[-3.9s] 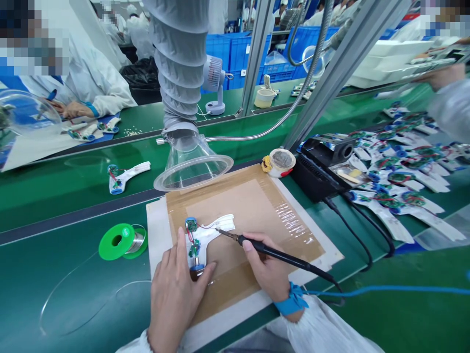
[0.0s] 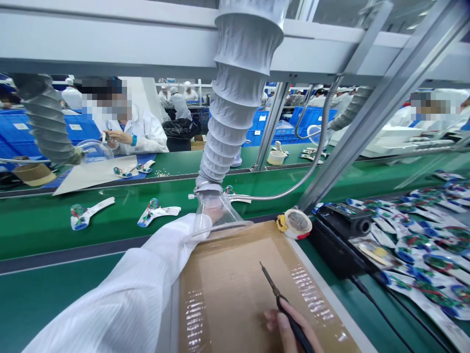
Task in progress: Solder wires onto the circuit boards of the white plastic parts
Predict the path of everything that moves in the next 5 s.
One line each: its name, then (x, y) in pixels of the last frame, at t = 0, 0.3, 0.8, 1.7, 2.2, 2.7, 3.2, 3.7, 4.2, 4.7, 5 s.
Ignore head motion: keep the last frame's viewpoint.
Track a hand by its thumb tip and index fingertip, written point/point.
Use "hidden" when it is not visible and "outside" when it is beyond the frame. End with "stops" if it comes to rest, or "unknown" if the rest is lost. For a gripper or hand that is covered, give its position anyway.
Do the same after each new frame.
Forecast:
black soldering iron: hidden (292, 321) (298, 332) (295, 303) (287, 288) (280, 294) (278, 293) (277, 293) (281, 302) stops
white plastic part with circuit boards: (232, 196) (188, 197) (160, 284) (223, 288) (223, 288) (225, 286) stops
thin solder wire strand: hidden hidden hidden outside outside (164, 342) (162, 347) (162, 347) (163, 348) (169, 347) (169, 347)
left hand: (229, 201)/(225, 196) (186, 197)/(180, 192) (154, 351)/(150, 323) outside (221, 294)/(220, 295) (225, 288)/(218, 289) (224, 289)/(217, 291) (224, 289)/(218, 290) (225, 295)/(219, 297) (227, 293)/(220, 296) (223, 290)/(218, 292)

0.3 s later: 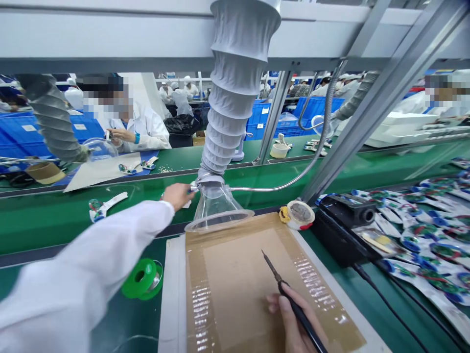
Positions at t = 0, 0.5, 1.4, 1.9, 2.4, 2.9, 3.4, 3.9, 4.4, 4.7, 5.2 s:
black soldering iron: (292, 304) (298, 313) (296, 287) (288, 274) (282, 280) (279, 279) (279, 279) (282, 287) (281, 287) (283, 285) (278, 282)
white plastic part with circuit boards: (191, 191) (167, 270) (226, 276) (226, 276) (229, 273) stops
thin solder wire strand: hidden hidden outside (178, 328) (187, 306) (184, 311) (181, 313) stops
left hand: (188, 190)/(183, 186) (163, 328)/(159, 304) outside (225, 280)/(223, 281) (228, 274)/(222, 276) (227, 276)/(221, 278) (227, 275)/(221, 276) (228, 281)/(222, 283) (230, 279)/(223, 282) (227, 277)/(222, 278) (229, 272)/(224, 273)
right hand: (283, 297)/(280, 285) (284, 302)/(283, 293) (288, 280)/(284, 273) (273, 263)/(272, 262) (265, 270)/(264, 269) (263, 271)/(262, 268) (265, 272)/(263, 268) (267, 279)/(265, 275) (265, 277)/(264, 275) (267, 275)/(266, 273) (263, 274)/(262, 271)

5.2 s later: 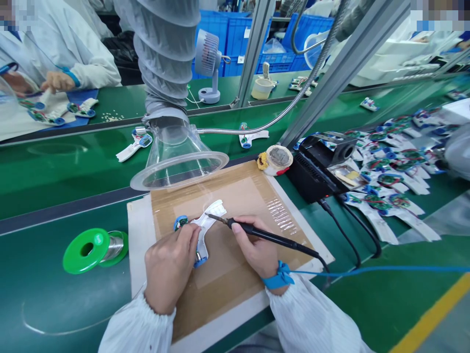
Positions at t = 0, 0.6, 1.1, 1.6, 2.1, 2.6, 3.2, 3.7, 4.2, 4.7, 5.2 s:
black soldering iron: (250, 228) (252, 230) (256, 233) (253, 227) (260, 229) (263, 230) (262, 229) (235, 227) (235, 228) (233, 231) (260, 242)
white plastic part with circuit boards: (201, 227) (197, 231) (200, 223) (199, 234) (199, 234) (199, 234) (206, 232) (208, 240) (206, 242) (207, 242) (207, 248)
thin solder wire strand: (84, 329) outside stops
left hand: (198, 228)/(193, 229) (168, 263)/(172, 242) (194, 216)/(194, 217) (177, 214)/(174, 201) (160, 213)/(161, 213) (165, 218)/(162, 212) (202, 214)/(201, 221) (208, 222)/(206, 224) (206, 222)/(203, 227) (207, 222)/(204, 230) (203, 227)/(205, 234)
right hand: (235, 224)/(233, 221) (237, 227)/(236, 214) (238, 224)/(236, 222) (241, 217)/(236, 213) (245, 220)/(243, 216) (247, 218)/(243, 214) (243, 219)/(241, 218) (215, 220)/(215, 212) (216, 222)/(216, 211) (218, 225)/(215, 217) (245, 229)/(239, 222)

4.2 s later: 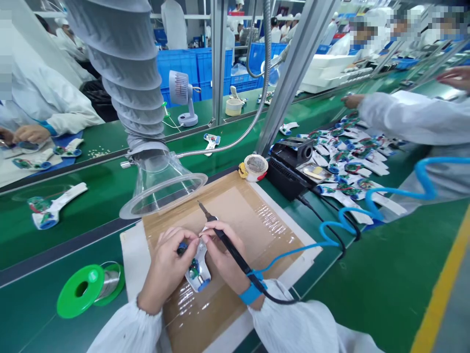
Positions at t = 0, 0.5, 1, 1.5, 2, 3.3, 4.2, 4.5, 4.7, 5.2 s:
black soldering iron: (224, 238) (223, 242) (248, 247) (228, 253) (264, 257) (259, 263) (254, 249) (236, 242) (250, 237) (209, 170)
white plastic part with circuit boards: (198, 257) (200, 258) (200, 263) (202, 268) (203, 265) (203, 267) (203, 263) (206, 263) (204, 263) (202, 269)
left hand: (197, 238)/(196, 244) (198, 238)/(197, 247) (197, 244)/(199, 250) (198, 254)/(198, 260) stops
right hand: (207, 236)/(205, 226) (209, 239)/(204, 232) (233, 238)/(227, 232) (217, 248)/(207, 239) (249, 251)/(245, 242) (248, 256)/(244, 253) (239, 247)/(233, 237) (220, 249)/(218, 226) (237, 233)/(229, 223) (200, 175)/(198, 164)

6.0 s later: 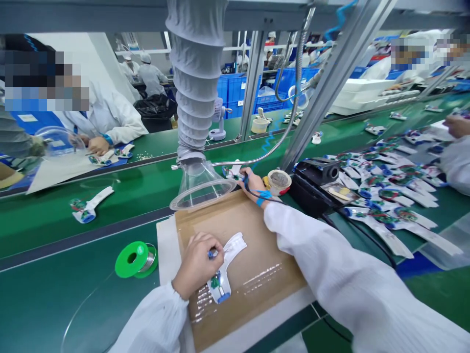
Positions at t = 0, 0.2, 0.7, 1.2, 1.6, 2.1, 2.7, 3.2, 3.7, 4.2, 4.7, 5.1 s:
black soldering iron: (246, 182) (268, 209) (299, 261) (269, 246) (257, 245) (267, 244) (270, 262) (270, 262) (273, 262) (277, 257) (279, 260) (281, 260)
white plastic part with circuit boards: (234, 175) (247, 196) (263, 213) stops
right hand: (238, 182)/(240, 174) (255, 209)/(255, 199) (284, 255)/(278, 244) (255, 242)/(249, 231) (241, 238)/(236, 225) (255, 240)/(249, 231) (257, 254)/(253, 251) (256, 255)/(252, 251) (261, 254)/(256, 251) (268, 251)/(262, 244) (271, 254)/(263, 241) (274, 256)/(266, 241)

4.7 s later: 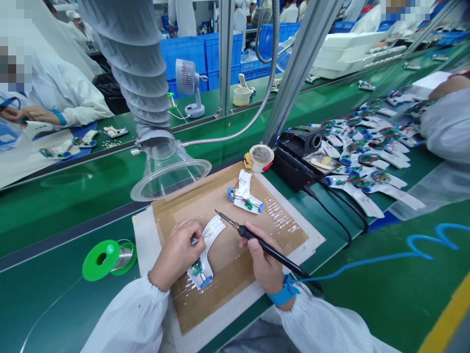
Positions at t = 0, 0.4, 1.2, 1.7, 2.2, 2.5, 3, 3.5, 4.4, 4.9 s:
black soldering iron: (258, 241) (259, 242) (283, 235) (288, 234) (264, 222) (217, 256) (265, 214) (257, 222) (260, 227) (257, 227)
white plastic part with circuit boards: (203, 249) (203, 251) (201, 260) (130, 235) (29, 201) stops
white plastic part with circuit boards: (244, 193) (244, 193) (244, 193) (244, 193) (238, 204) (204, 228) (206, 229) stops
thin solder wire strand: (46, 309) (46, 309) (46, 309) (46, 309) (46, 309) (89, 352) (96, 328) (102, 314) (98, 319) (98, 316)
left hand: (199, 238)/(200, 242) (199, 236)/(202, 241) (196, 284)/(173, 248) unknown
right hand: (250, 237)/(242, 224) (252, 239)/(245, 224) (276, 234)/(273, 218) (273, 226)/(269, 220) (245, 224)/(244, 207) (203, 258)/(202, 238) (257, 208)/(251, 207) (243, 215)/(242, 217) (246, 219)/(245, 219) (244, 220)/(243, 222)

